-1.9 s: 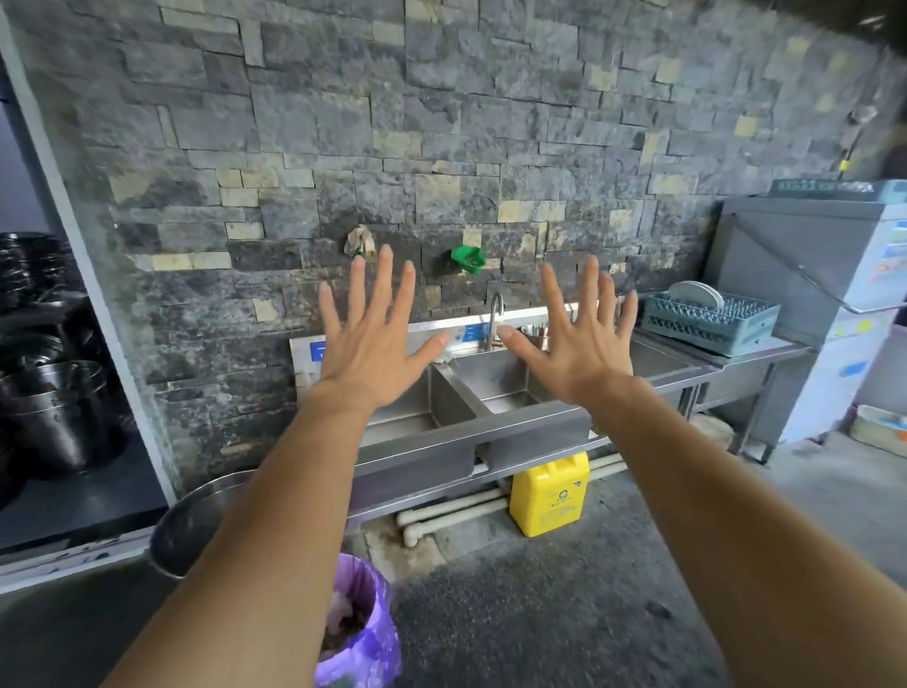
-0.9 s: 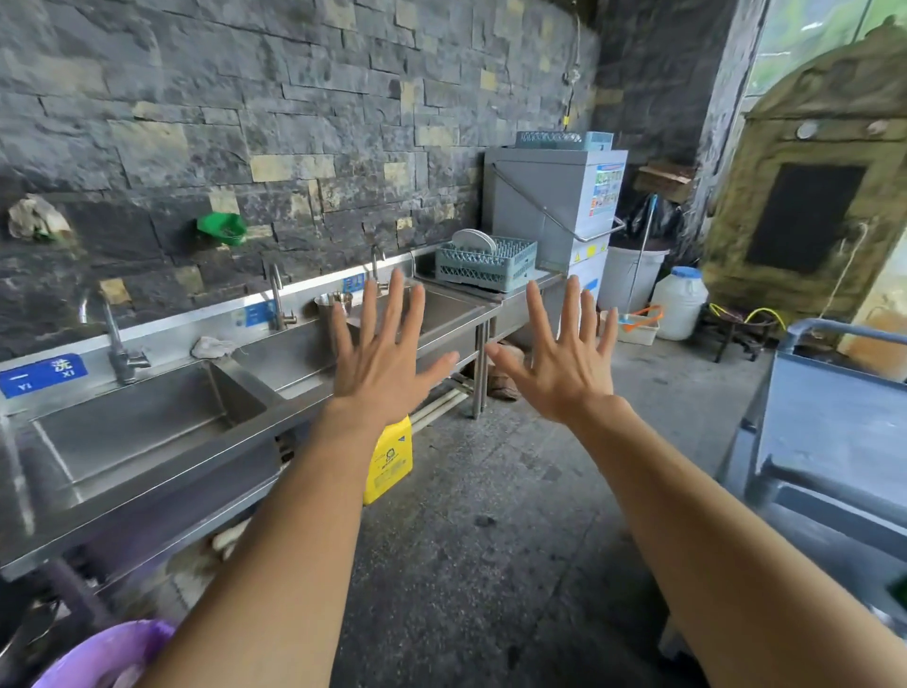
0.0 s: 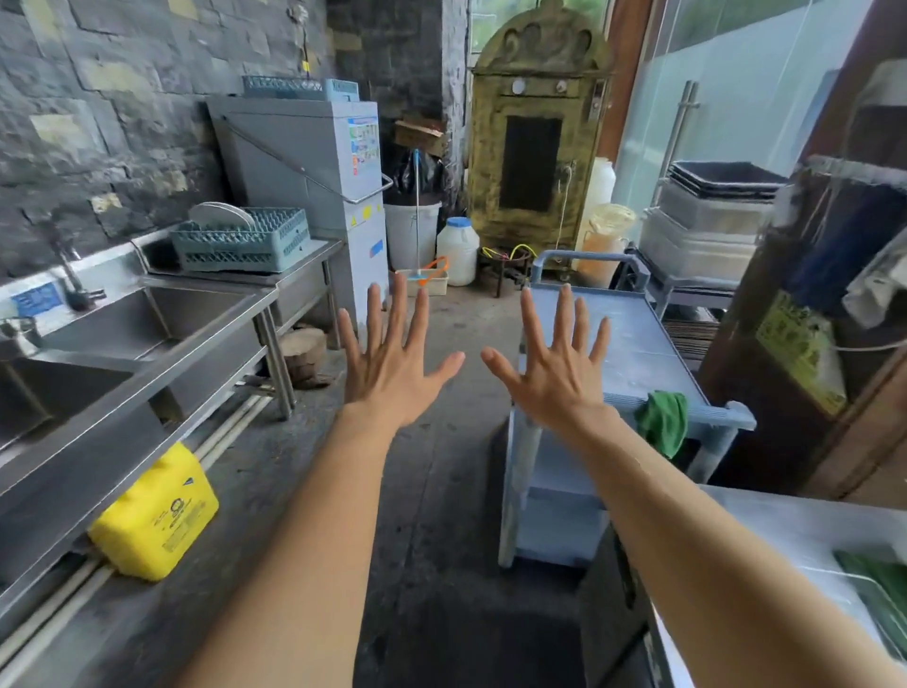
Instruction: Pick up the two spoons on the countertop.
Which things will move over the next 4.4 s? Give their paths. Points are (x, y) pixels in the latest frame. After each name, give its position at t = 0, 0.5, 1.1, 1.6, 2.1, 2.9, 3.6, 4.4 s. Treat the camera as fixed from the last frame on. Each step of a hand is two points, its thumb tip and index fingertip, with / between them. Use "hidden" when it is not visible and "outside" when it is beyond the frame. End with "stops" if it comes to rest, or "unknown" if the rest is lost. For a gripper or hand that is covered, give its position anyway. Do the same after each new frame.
left hand: (460, 351)/(418, 286) (566, 348)/(544, 286) (728, 449)/(725, 377) outside outside outside outside outside
right hand: (488, 348)/(529, 291) (592, 357)/(653, 315) (753, 472)/(870, 457) outside outside outside outside outside

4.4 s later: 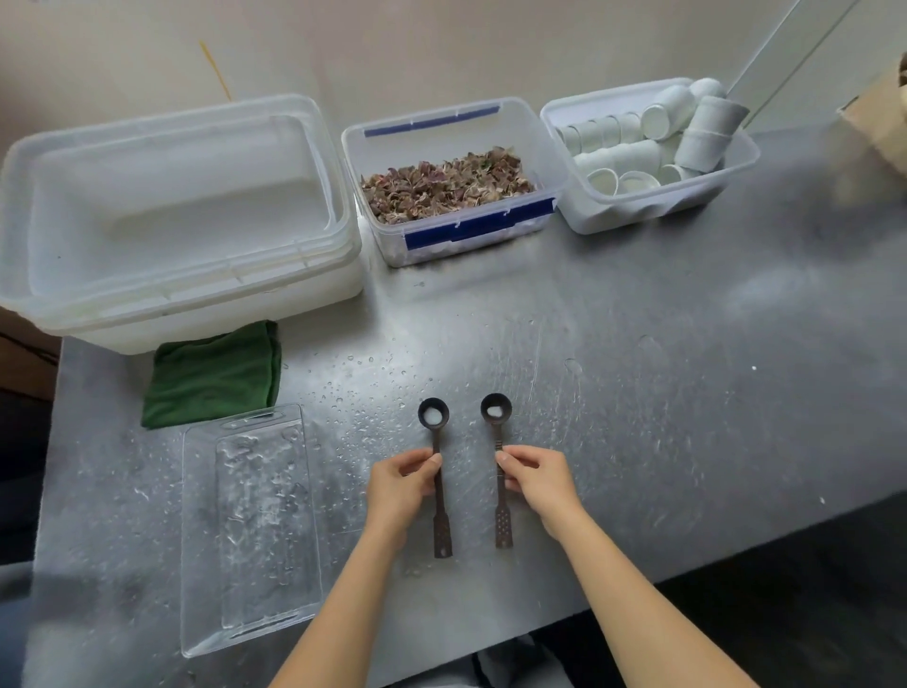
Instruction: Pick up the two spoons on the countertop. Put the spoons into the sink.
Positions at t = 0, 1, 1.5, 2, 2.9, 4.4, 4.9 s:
dark brown long-handled measuring spoon: (438, 477) (699, 651) outside outside outside hidden hidden
dark brown long-handled measuring spoon: (500, 471) outside outside outside outside hidden hidden
left hand: (438, 459)/(436, 457) (747, 646)/(752, 666) outside outside outside unknown
right hand: (499, 456)/(496, 451) outside outside outside outside unknown

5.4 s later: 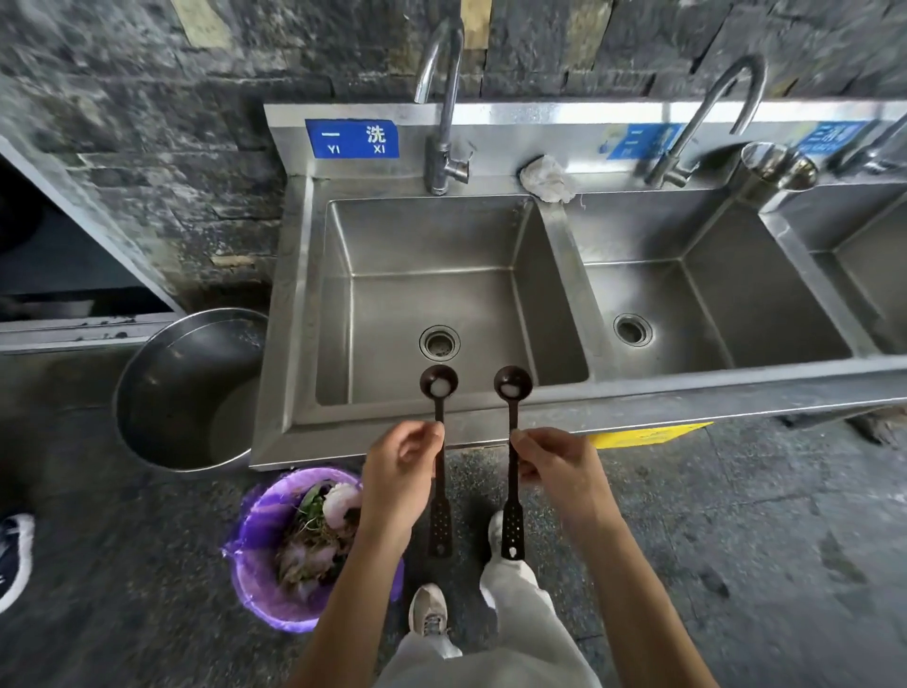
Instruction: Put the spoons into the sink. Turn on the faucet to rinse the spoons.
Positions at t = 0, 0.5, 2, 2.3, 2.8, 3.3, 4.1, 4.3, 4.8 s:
dark brown long-handled measuring spoon: (439, 461) (485, 351) (373, 301) (367, 302) (362, 299) (363, 298) (363, 290) stops
dark brown long-handled measuring spoon: (513, 461) (562, 304) (388, 278) (384, 279) (380, 282) (387, 254) stops
left hand: (440, 425)/(442, 433) (482, 326)/(484, 330) (368, 296)/(373, 299) (368, 295)/(366, 296) (364, 294)/(360, 294) (366, 295)/(361, 293) (433, 170)/(417, 152) (446, 179)/(426, 142) (444, 189)/(434, 159)
right hand: (512, 435)/(507, 450) (542, 323)/(538, 336) (400, 297)/(396, 303) (396, 297)/(393, 299) (391, 294)/(390, 302) (400, 288)/(403, 291) (463, 143)/(463, 149) (455, 154)/(455, 155) (458, 165)/(460, 163)

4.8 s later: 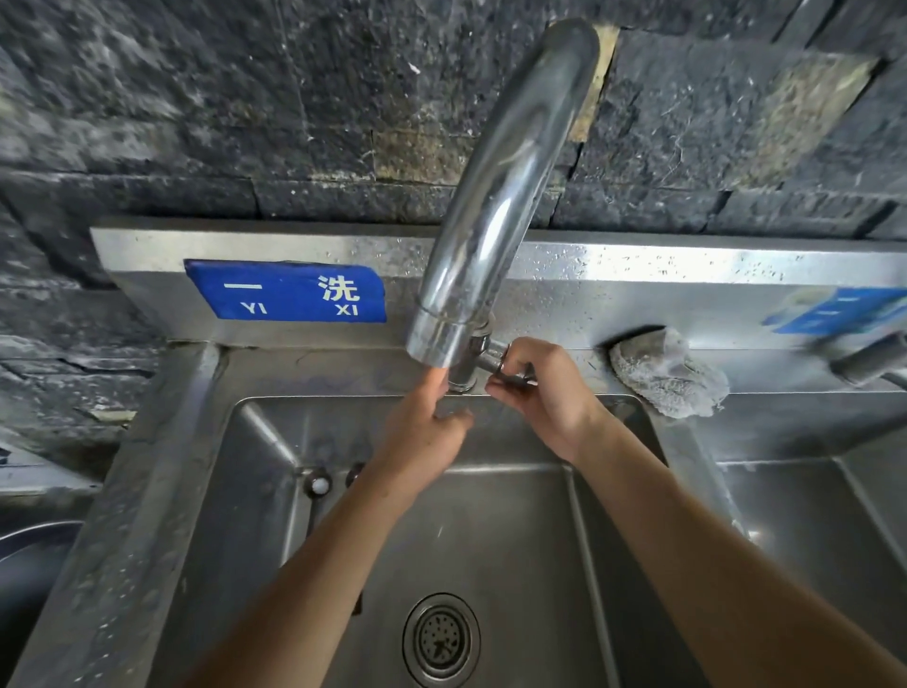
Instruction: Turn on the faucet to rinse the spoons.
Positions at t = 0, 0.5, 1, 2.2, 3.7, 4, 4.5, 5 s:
dark brown long-handled measuring spoon: (356, 489) (356, 489) (356, 489) (356, 489) (365, 527) (342, 550) outside outside
left hand: (473, 417)/(454, 341) (457, 420)/(451, 338) (461, 415)/(458, 328) (373, 530)/(370, 516) (365, 539)/(377, 526) (331, 572)/(361, 537) outside outside
right hand: (506, 369)/(512, 367) (503, 379)/(517, 376) (512, 370)/(517, 367) (393, 536)/(392, 532) (361, 539)/(352, 548) (348, 557)/(323, 561) outside outside

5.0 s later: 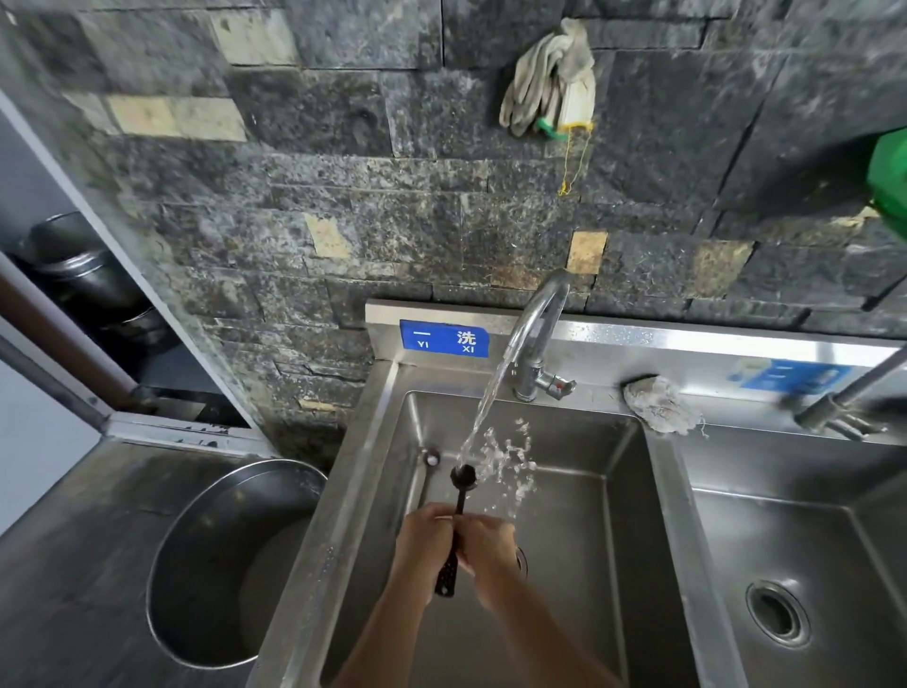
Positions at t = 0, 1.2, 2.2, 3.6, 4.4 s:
dark brown long-handled measuring spoon: (455, 528) (445, 510) (450, 516) (474, 435) (450, 515)
left hand: (448, 534)/(470, 517) (453, 488)/(468, 491) (465, 491)/(463, 482) (483, 415)/(485, 403) (461, 492)/(466, 489)
right hand: (454, 536)/(441, 532) (446, 509)/(435, 510) (444, 537)/(434, 538) (474, 476)/(450, 480) (440, 554)/(431, 569)

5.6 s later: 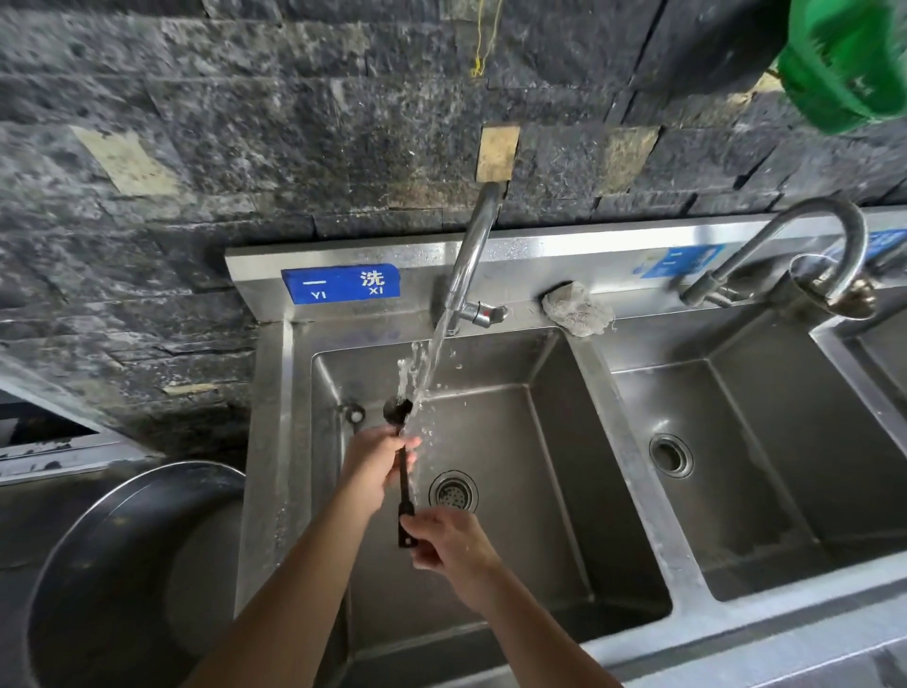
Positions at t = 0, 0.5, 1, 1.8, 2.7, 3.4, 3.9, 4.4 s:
dark brown long-handled measuring spoon: (402, 474) (400, 345) (426, 464) (565, 450) (647, 404) (619, 412) (614, 409) (662, 394)
left hand: (410, 448)/(412, 445) (412, 319)/(408, 310) (422, 437)/(422, 432) (552, 424)/(562, 421) (643, 398)/(658, 389) (620, 405)/(622, 407) (621, 407)/(625, 405) (657, 357)/(663, 350)
right hand: (403, 524)/(403, 534) (412, 401)/(404, 401) (433, 473)/(418, 486) (562, 455)/(563, 455) (652, 401)/(646, 399) (631, 410)/(627, 416) (626, 412)/(621, 416) (658, 367)/(651, 361)

